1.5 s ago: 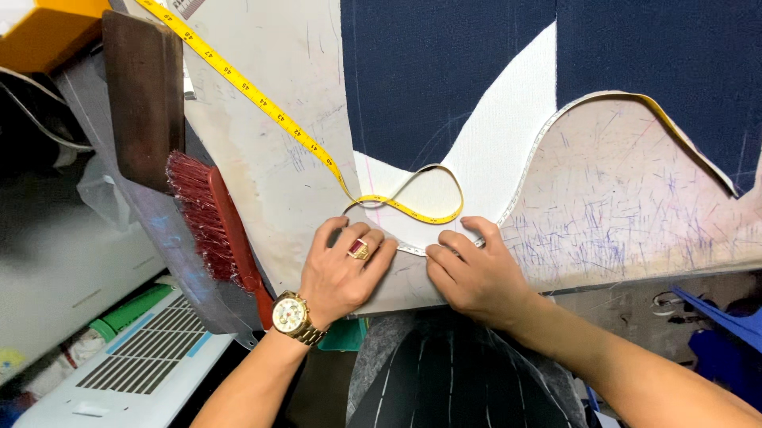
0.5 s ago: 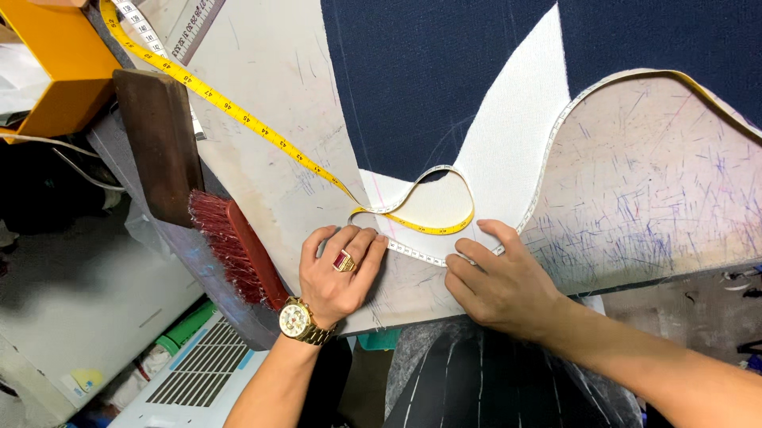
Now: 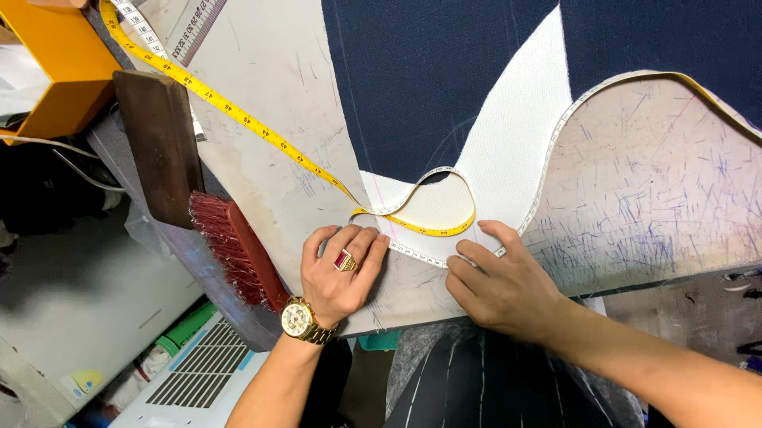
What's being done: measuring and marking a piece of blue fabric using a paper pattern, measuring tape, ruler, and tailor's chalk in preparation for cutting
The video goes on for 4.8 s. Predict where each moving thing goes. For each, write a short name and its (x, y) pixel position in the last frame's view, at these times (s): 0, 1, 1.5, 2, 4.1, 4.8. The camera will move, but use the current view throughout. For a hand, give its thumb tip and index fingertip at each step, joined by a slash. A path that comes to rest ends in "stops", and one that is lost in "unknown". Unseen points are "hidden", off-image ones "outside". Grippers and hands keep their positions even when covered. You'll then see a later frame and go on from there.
yellow and white measuring tape: (383, 215) (369, 222) (218, 334) (40, 178) (145, 144) (145, 144)
pink tailor's chalk: hidden hidden outside outside outside (407, 350)
left hand: (382, 240)/(383, 240) (353, 262)/(366, 258) (235, 398)/(86, 416) (11, 151)/outside unknown
right hand: (461, 274)/(454, 276) (453, 279)/(454, 287) (267, 310)/(259, 297) (448, 247)/(458, 225) outside (401, 355)/(394, 357)

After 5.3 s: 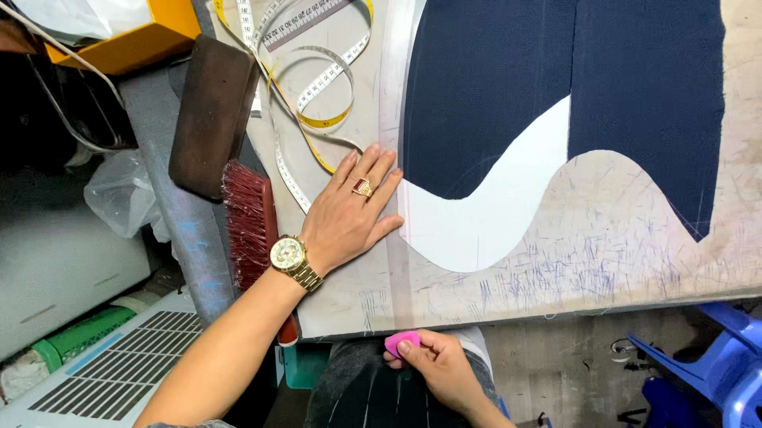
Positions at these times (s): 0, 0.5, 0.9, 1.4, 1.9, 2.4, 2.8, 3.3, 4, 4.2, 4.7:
pink tailor's chalk: (401, 344) (405, 346) (445, 325) (415, 295) (414, 292) (415, 293) (415, 290) (414, 292) (433, 136) (430, 134) (425, 176)
clear curved ruler: (391, 160) (401, 177) (401, 177) (403, 176) (404, 180) (404, 184) (406, 184) (406, 183) (406, 176) (403, 184) (402, 187)
left hand: (404, 218)/(400, 171) (404, 197)/(404, 149) (403, 195)/(406, 149) (406, 194)/(406, 147) (405, 194)/(407, 146) (406, 194)/(406, 147) (410, 229)/(402, 151) (407, 230)/(400, 153) stops
right hand: (399, 345)/(388, 345) (403, 345)/(392, 346) (442, 327)/(440, 312) (412, 293)/(422, 299) (412, 291)/(418, 294) (412, 291)/(418, 294) (409, 290)/(413, 288) (411, 291)/(413, 292) (428, 142)/(436, 126) (424, 138)/(434, 124) (417, 179)/(427, 169)

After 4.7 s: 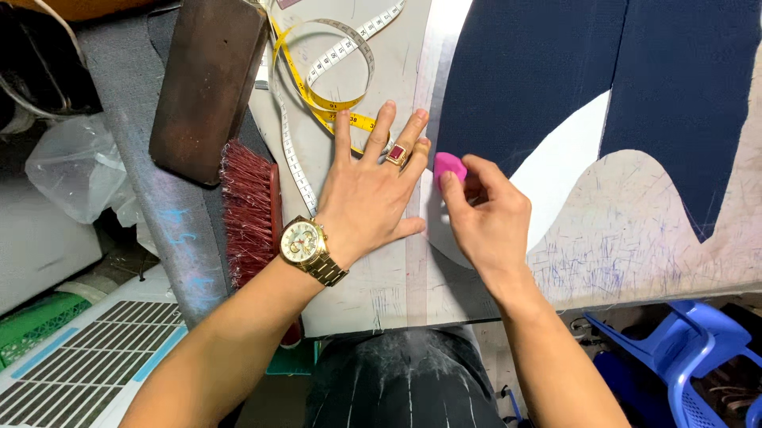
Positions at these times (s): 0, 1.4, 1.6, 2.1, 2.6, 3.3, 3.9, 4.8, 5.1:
navy fabric piece with white curved panel: (601, 83) (601, 83) (601, 83) (601, 83) (601, 83) (618, 98) (712, 53) outside (752, 74)
pink tailor's chalk: (449, 169) (448, 174) (440, 231) (448, 176) (440, 287) (443, 301) stops
clear curved ruler: (418, 178) (428, 185) (425, 183) (430, 186) (425, 186) (500, 118) stops
left hand: (422, 226)/(424, 140) (423, 225)/(426, 140) (428, 227)/(425, 139) (424, 226)/(425, 140) (418, 226)/(422, 138) (444, 163)/(500, 133) (749, 157)/(736, 145) outside (731, 236)/outside
right hand: (447, 174)/(457, 163) (449, 181)/(455, 174) (441, 242)/(443, 232) (451, 183)/(455, 177) (443, 302)/(447, 286) (560, 283)/(564, 287) (691, 266)/(677, 269) (686, 260)/(682, 271) (687, 260)/(677, 263)

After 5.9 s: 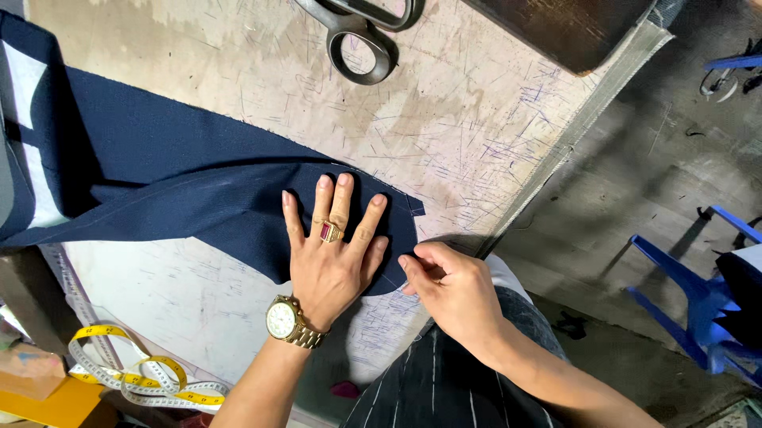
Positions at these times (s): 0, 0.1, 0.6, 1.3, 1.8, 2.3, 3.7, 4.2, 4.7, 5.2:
navy fabric piece with white curved panel: (208, 178) (206, 180) (173, 189) (173, 189) (160, 215) (183, 310) stops
pink tailor's chalk: (345, 389) (345, 389) (345, 389) (345, 389) (345, 389) (345, 389) (471, 192) (409, 180) (385, 174) (385, 168)
clear curved ruler: (150, 404) (150, 404) (150, 404) (150, 404) (150, 404) (202, 393) (288, 213) (280, 230) (270, 231) (270, 234)
dark rectangular weight block: (566, 24) (566, 24) outside (419, 218) outside outside stops
left hand: (385, 235)/(389, 197) (384, 238)/(385, 199) (380, 243)/(354, 199) (369, 262)/(322, 214) (395, 281)/(383, 279) (294, 419)/(295, 414) (387, 252)/(376, 255) (418, 257)/(357, 230) stops
right hand: (403, 262)/(409, 261) (409, 260)/(410, 255) (482, 35)/outside (400, 284)/(420, 266) (499, 103)/(539, 61) (363, 389)/(361, 378) (471, 219)/(463, 200) (402, 198)/(398, 177) (379, 190)/(374, 165) (377, 185)/(374, 158)

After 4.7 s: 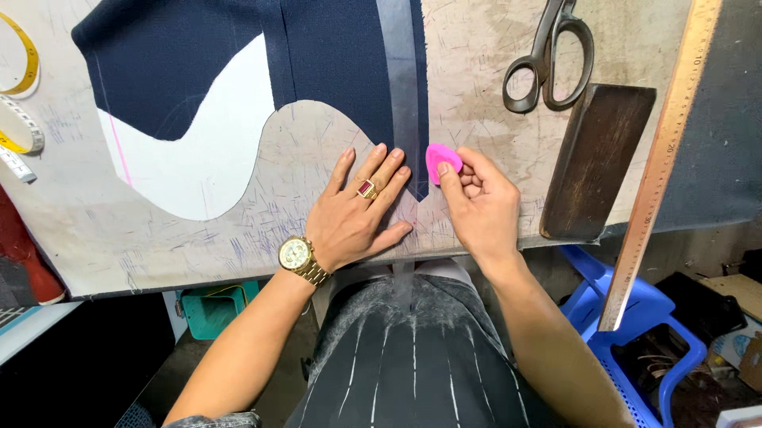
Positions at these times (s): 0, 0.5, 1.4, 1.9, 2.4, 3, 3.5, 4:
pink tailor's chalk: (442, 160) (441, 157) (439, 151) (437, 154) (429, 140) (424, 247) (498, 217) (497, 219)
clear curved ruler: (405, 109) (392, 108) (372, 121) (378, 112) (370, 118) (365, 175) (355, 240) (359, 265)
left hand: (413, 224)/(411, 167) (413, 222)/(411, 167) (410, 223)/(408, 169) (411, 223)/(409, 169) (409, 222)/(407, 168) (409, 226)/(407, 173) (322, 266)/(306, 255) (304, 279)/(295, 274)
right hand: (447, 166)/(457, 150) (445, 162)/(457, 146) (442, 156)/(456, 137) (441, 158)/(452, 143) (433, 142)/(446, 126) (424, 253)/(428, 242) (502, 215)/(516, 198) (490, 218)/(510, 196)

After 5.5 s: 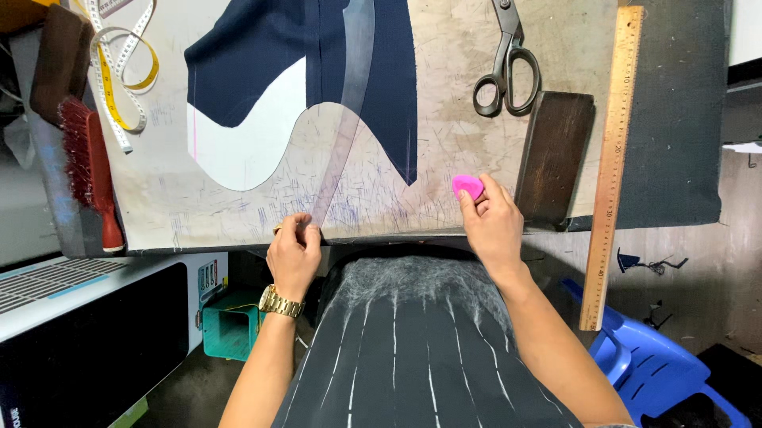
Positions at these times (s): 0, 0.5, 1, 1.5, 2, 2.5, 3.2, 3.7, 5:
pink tailor's chalk: (467, 187) (472, 186) (488, 185) (393, 154) (429, 196) stops
clear curved ruler: (351, 107) (360, 115) (331, 85) (315, 45) (350, 92) (353, 107) (351, 107) (354, 106) (354, 99)
left hand: (312, 227)/(307, 220) (280, 207)/(288, 197) (260, 20)/(263, 27) (389, 157)/(387, 153) (429, 195)/(424, 200) (422, 197)/(418, 198) (427, 186)/(420, 198) stops
right hand: (461, 195)/(480, 177) (461, 198)/(473, 192) (482, 188)/(482, 190) (398, 167)/(397, 155) (417, 153)/(403, 149) (397, 162)/(382, 145) (388, 131)/(373, 116) (383, 151)/(375, 126) unknown

